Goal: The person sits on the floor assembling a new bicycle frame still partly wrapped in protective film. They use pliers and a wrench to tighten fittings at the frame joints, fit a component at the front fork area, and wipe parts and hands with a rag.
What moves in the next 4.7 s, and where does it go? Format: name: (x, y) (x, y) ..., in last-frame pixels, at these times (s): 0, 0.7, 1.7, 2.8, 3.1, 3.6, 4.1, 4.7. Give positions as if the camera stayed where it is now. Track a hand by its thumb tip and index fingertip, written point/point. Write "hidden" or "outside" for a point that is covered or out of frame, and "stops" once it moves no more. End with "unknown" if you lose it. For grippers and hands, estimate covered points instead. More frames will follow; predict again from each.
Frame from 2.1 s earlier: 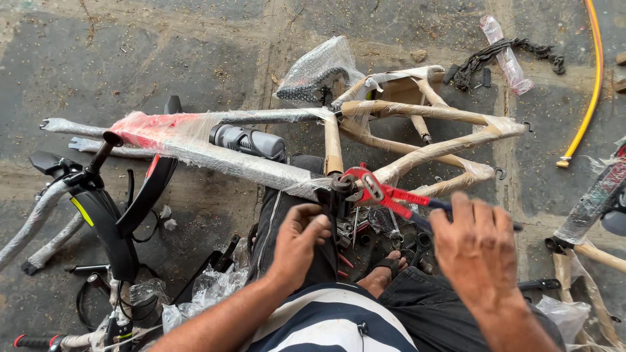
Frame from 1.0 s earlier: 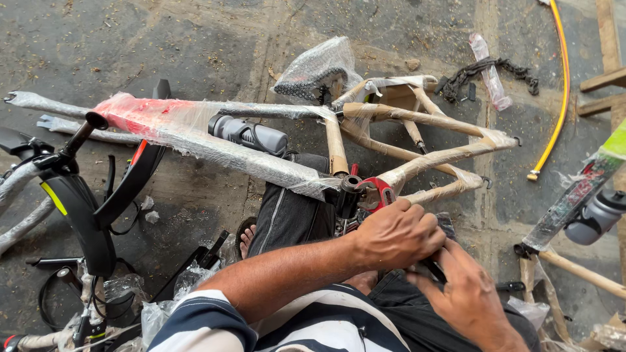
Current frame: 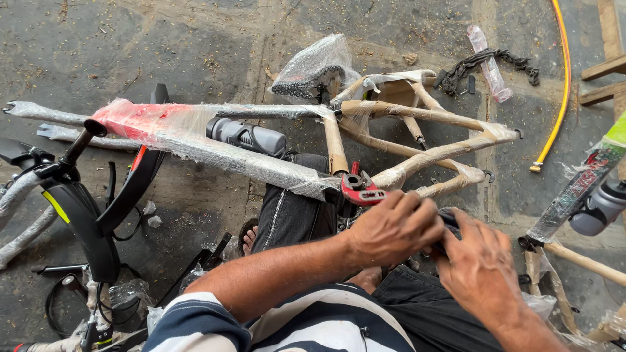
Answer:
left hand: (426, 239)/(432, 216) (414, 225)/(427, 194) (416, 225)/(428, 194) (410, 235)/(428, 204) (425, 224)/(426, 203) (420, 230)/(422, 213) (434, 219)/(431, 206) (435, 222)/(430, 211)
right hand: (432, 250)/(440, 225) (426, 255)/(442, 222) (437, 199)/(432, 188) (438, 211)/(436, 199) (451, 229)/(447, 206) (440, 267)/(458, 211) (460, 242)/(452, 201) (451, 244)/(443, 203)

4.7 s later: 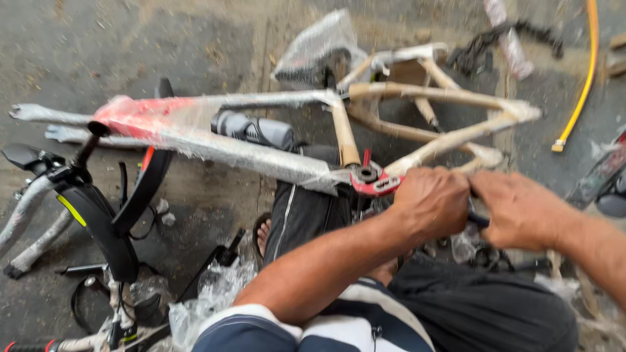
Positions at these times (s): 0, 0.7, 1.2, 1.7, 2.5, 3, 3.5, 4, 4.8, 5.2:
wrapped red and white bicycle frame: (343, 132) (343, 132) (343, 132) (343, 132) (340, 130) (345, 131) (362, 132) (354, 132) (345, 134) (342, 134)
red pliers with dark blue grips: (430, 196) (423, 203) (421, 204) (420, 208) (435, 213) (388, 232) (371, 229) (370, 229) (364, 231) (367, 232)
black bottom bracket cup: (368, 174) (368, 174) (368, 174) (368, 174) hidden hidden (395, 181) (391, 182) (383, 183) (391, 185)
left hand: (459, 213)/(453, 201) (442, 233)/(440, 210) (443, 232)/(440, 206) (437, 232)/(438, 204) (325, 158)/(328, 149) (337, 164)/(334, 159) (370, 173)/(357, 170) (365, 176)/(349, 167) (367, 182)/(352, 175) (369, 179)/(358, 171)
right hand: (476, 235)/(467, 191) (475, 261)/(483, 210) (473, 254)/(475, 200) (467, 252)/(462, 200) (459, 258)/(451, 204) (398, 259)/(398, 231) (384, 252)/(382, 234) (380, 252)/(379, 229) stops

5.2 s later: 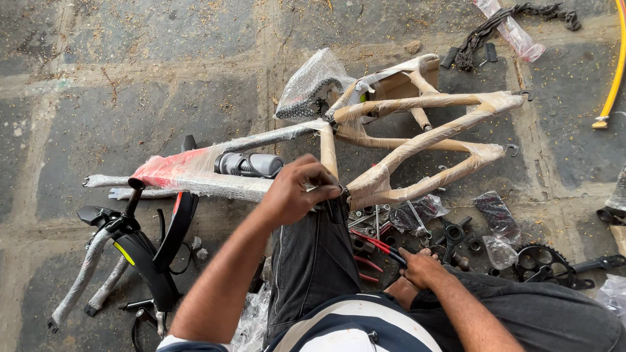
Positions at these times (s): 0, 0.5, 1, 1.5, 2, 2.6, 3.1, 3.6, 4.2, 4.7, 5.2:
red pliers with dark blue grips: (383, 247) (372, 243) (354, 231) stops
black bottom bracket cup: (335, 192) (296, 198) (318, 219) (349, 244) (369, 256) (367, 253) (371, 254) (372, 255) (374, 254) (373, 254) (374, 259)
left hand: (339, 191)/(331, 186) (281, 190)/(295, 184) (312, 220)/(320, 208) (350, 239)/(340, 218) (348, 222)/(341, 197) (347, 204)/(340, 195) (348, 197)/(340, 192) (345, 200)/(339, 192) (344, 199)/(335, 193) (344, 200)/(338, 197) (334, 213)/(330, 190)
right hand: (400, 272)/(400, 246) (374, 261)/(380, 247) (366, 245)/(368, 230) (356, 260)/(361, 232) (367, 271)/(374, 244) (361, 270)/(369, 243) (362, 264)/(368, 240) (362, 264)/(367, 240) (365, 264)/(369, 241) (364, 266)/(370, 241) (366, 273)/(374, 247)

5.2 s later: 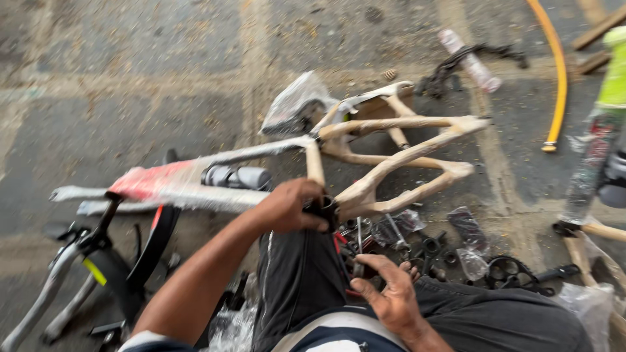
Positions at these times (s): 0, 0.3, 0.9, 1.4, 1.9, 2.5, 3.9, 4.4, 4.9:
wrapped red and white bicycle frame: (314, 166) (310, 159) (313, 167) (316, 170) (308, 138) (279, 95) hidden (283, 88) (284, 90)
red-handled screwdriver: (359, 223) (359, 223) (359, 223) (359, 223) (359, 223) (359, 223) (343, 203) (346, 194) (385, 202)
left hand: (323, 227)/(319, 204) (322, 200)/(325, 190) (317, 176)/(318, 171) (322, 241)/(323, 195) (311, 156)/(296, 104) (273, 82)/(249, 20) unknown
right hand: (354, 284)/(360, 259) (353, 283)/(358, 259) (351, 274)/(354, 252) (353, 276)/(355, 264) (335, 258)/(336, 236) (306, 149)/(308, 125) (341, 248)/(344, 238) (343, 231)/(346, 232) (354, 201)/(347, 188)

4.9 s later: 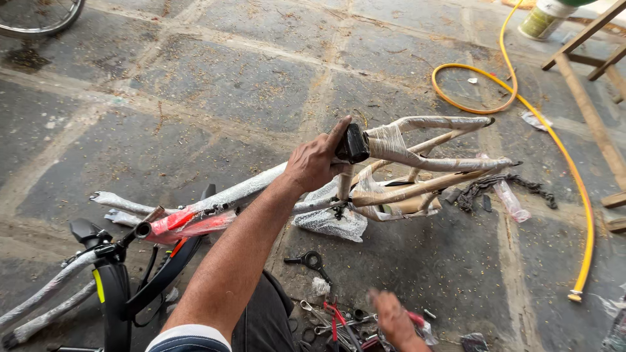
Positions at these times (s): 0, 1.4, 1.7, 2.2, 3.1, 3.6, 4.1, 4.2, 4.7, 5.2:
wrapped red and white bicycle frame: (344, 183) (337, 192) (340, 195) (342, 194) (344, 193) (350, 192) (348, 192) (348, 193) stops
red-handled screwdriver: (414, 319) (412, 206) (419, 213) (463, 238) (464, 234) (475, 233) (409, 225) (416, 221) (458, 249) (468, 248)
left hand: (346, 171)/(347, 117) (355, 164)/(355, 118) (356, 165)/(356, 118) (355, 164)/(355, 119) (354, 164)/(355, 118) (361, 167)/(358, 120) (355, 171)/(352, 124) (354, 173)/(353, 126) (355, 176)/(355, 128) (358, 178)/(356, 128)
right hand: (371, 299)/(367, 283) (368, 171)/(373, 176) (375, 175)/(378, 180) (393, 174)/(389, 182) (391, 177)/(390, 177) (395, 175)/(393, 182) (382, 184)/(381, 191) (385, 183)/(385, 191) (397, 188)/(394, 193) (394, 190)/(392, 196)

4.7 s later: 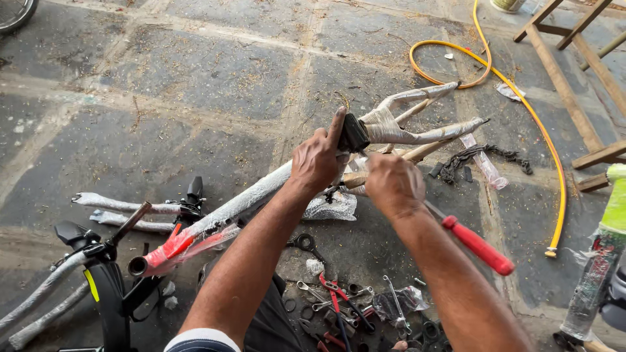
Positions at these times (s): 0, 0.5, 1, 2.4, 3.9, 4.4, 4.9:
red-handled screwdriver: (442, 217) (448, 215) (455, 206) (454, 215) (462, 214) (445, 243) (420, 271)
left hand: (341, 156)/(338, 108) (344, 158)/(339, 108) (346, 160)/(340, 108) (346, 162)/(341, 111) (347, 164)/(343, 113) (345, 165)/(338, 113) (345, 174)/(336, 123)
right hand: (383, 165)/(380, 170) (379, 166)/(378, 172) (382, 161)/(384, 168) (377, 166)/(381, 174) (385, 166)/(382, 166) (372, 205)/(370, 205) (349, 260)/(348, 250)

